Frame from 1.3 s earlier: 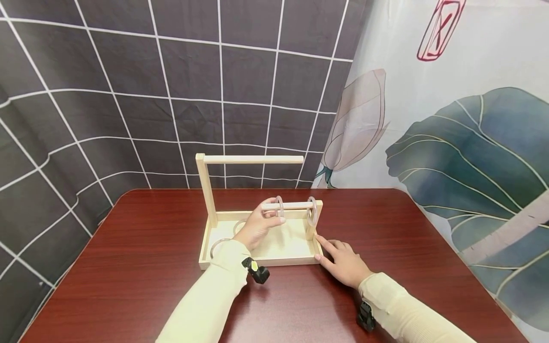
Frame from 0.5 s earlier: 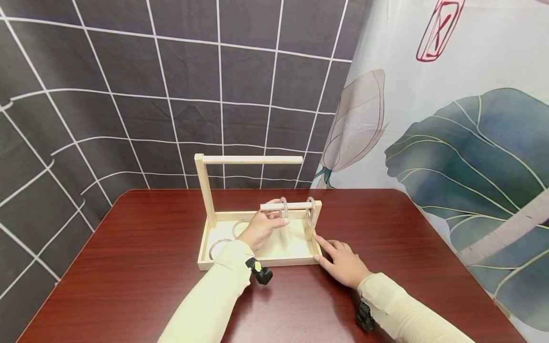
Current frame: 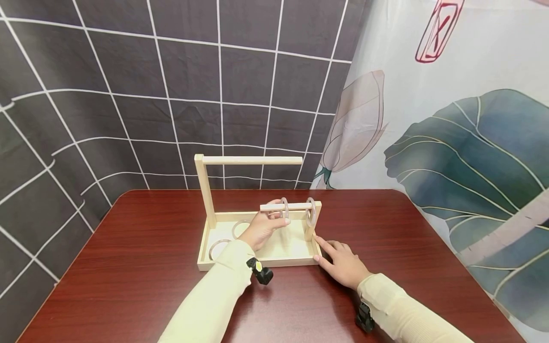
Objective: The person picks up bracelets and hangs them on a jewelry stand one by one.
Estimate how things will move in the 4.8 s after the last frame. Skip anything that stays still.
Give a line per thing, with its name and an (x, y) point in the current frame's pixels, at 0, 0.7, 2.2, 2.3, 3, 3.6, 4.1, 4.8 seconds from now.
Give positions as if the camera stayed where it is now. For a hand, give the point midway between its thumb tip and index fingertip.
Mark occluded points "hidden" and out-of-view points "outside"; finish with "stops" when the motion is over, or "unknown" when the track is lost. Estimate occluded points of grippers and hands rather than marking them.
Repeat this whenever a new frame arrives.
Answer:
left hand: (289, 211) (290, 211) (281, 215) (278, 215) (255, 220) (238, 233) (223, 246) (214, 256)

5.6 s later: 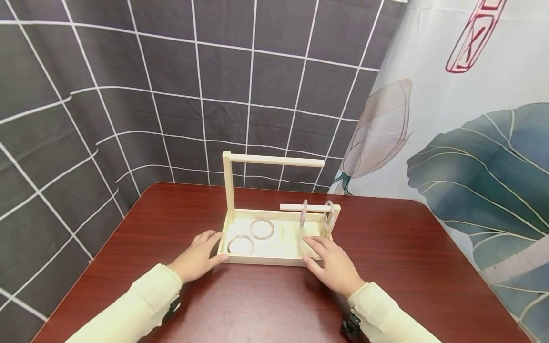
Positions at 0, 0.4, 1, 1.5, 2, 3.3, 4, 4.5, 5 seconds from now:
right hand: (306, 250) (291, 243) (280, 240) (271, 238) (266, 232) (253, 219) (254, 222) (256, 225) (257, 227)

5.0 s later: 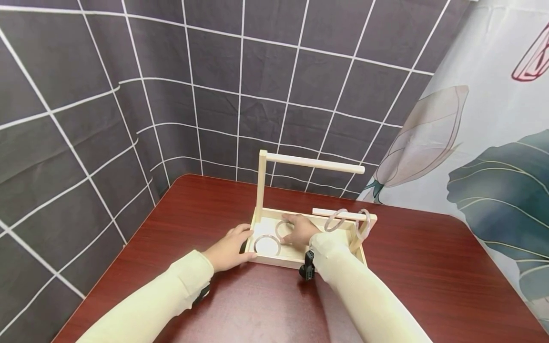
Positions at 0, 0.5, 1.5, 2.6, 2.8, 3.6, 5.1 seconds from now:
pale pink bangle bracelet: (286, 231) (283, 230) (283, 232) (280, 231) (277, 231) (270, 227) (280, 213)
right hand: (284, 229) (283, 231) (285, 234) (283, 231) (280, 229) (272, 229) (280, 217)

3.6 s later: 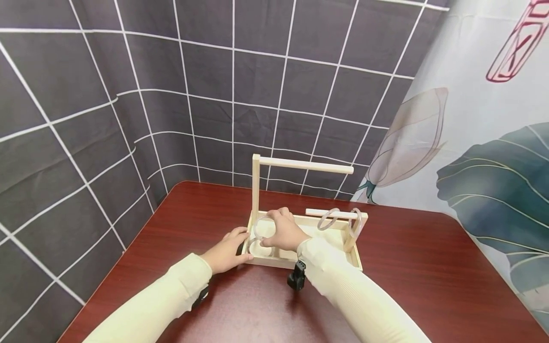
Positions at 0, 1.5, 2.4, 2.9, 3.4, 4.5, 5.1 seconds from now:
pale pink bangle bracelet: (266, 229) (274, 214) (297, 191) (313, 181) (329, 171) (350, 163) (350, 165)
right hand: (267, 231) (274, 217) (297, 193) (313, 182) (330, 172) (353, 163) (354, 165)

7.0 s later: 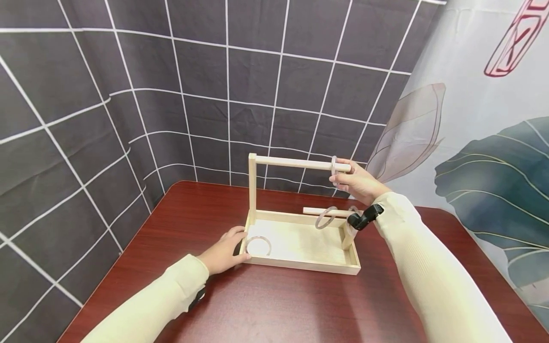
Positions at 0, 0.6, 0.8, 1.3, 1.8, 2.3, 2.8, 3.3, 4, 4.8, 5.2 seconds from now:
pale pink bangle bracelet: (334, 171) (331, 172) (330, 173) (328, 172) (322, 172) (312, 172) (306, 171) (300, 171) (289, 168) (277, 167) (272, 168)
right hand: (337, 170) (335, 169) (332, 170) (329, 174) (323, 171) (314, 172) (309, 172) (303, 172) (292, 171) (282, 170) (276, 170)

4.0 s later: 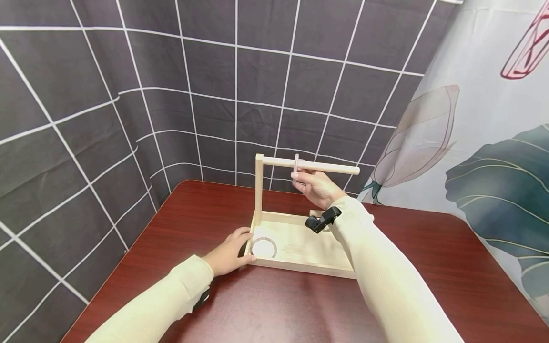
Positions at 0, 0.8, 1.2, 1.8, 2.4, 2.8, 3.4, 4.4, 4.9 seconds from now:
pale pink bangle bracelet: (296, 170) (285, 168) (279, 169) (272, 168) stops
right hand: (299, 172) (289, 172) (283, 172) (274, 169) (271, 169) (270, 169) (271, 168) (274, 179) (276, 187)

